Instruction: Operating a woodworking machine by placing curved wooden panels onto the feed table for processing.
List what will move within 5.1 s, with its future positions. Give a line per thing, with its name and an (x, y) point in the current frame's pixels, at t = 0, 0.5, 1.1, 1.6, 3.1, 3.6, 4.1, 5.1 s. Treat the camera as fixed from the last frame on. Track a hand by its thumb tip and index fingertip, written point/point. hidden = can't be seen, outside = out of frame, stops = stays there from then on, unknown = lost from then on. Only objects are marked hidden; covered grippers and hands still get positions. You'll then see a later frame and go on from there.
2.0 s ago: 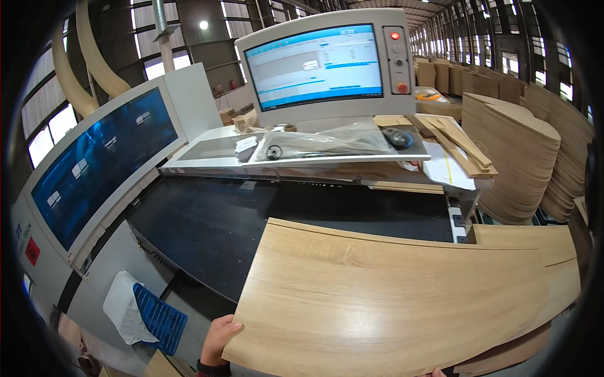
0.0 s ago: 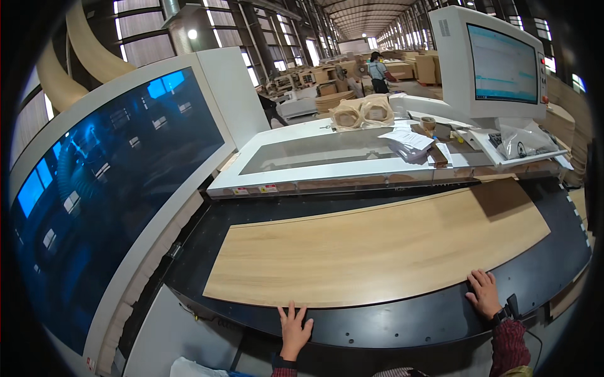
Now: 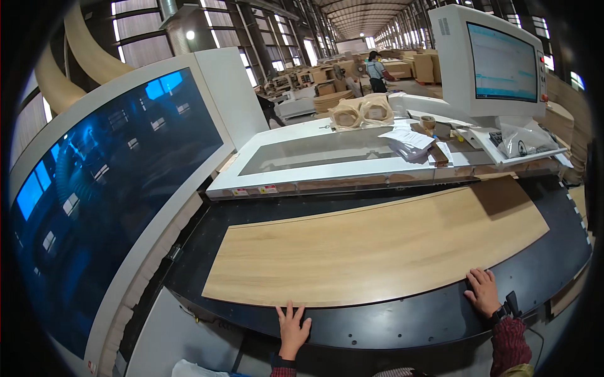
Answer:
long light-oak wooden panel: (382, 254) (356, 234) (317, 224) (316, 221) (276, 226) (292, 231) stops
left hand: (311, 320)/(304, 306) (284, 291)/(278, 279) (267, 269)/(259, 258) (255, 265)/(242, 254) (286, 265)/(282, 252) unknown
right hand: (469, 294)/(471, 275) (427, 283)/(426, 269) (400, 271)/(401, 253) (372, 270)/(372, 252) (392, 271)/(398, 252) (397, 271)/(404, 252) stops

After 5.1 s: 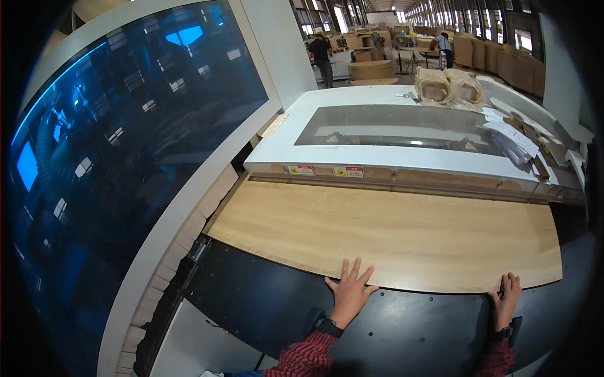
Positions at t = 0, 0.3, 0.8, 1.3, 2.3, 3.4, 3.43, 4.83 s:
long light-oak wooden panel: (389, 238) (388, 238) (413, 239) (455, 277) stops
right hand: (492, 297)/(506, 278) (492, 296)/(506, 278) (490, 296)/(506, 278) (439, 369)/(447, 357) outside outside outside outside

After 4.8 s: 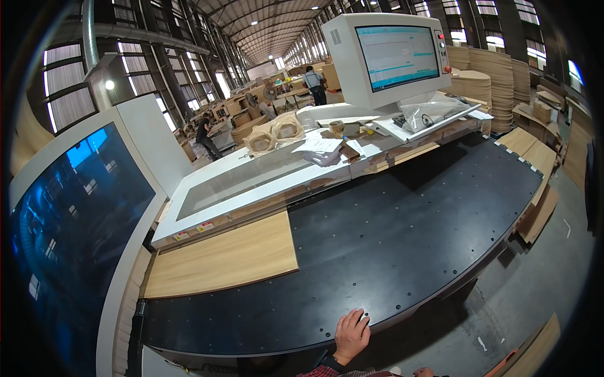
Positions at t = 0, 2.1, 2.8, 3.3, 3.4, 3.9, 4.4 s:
right hand: (410, 376)/(413, 374) outside/(412, 376) outside outside stops

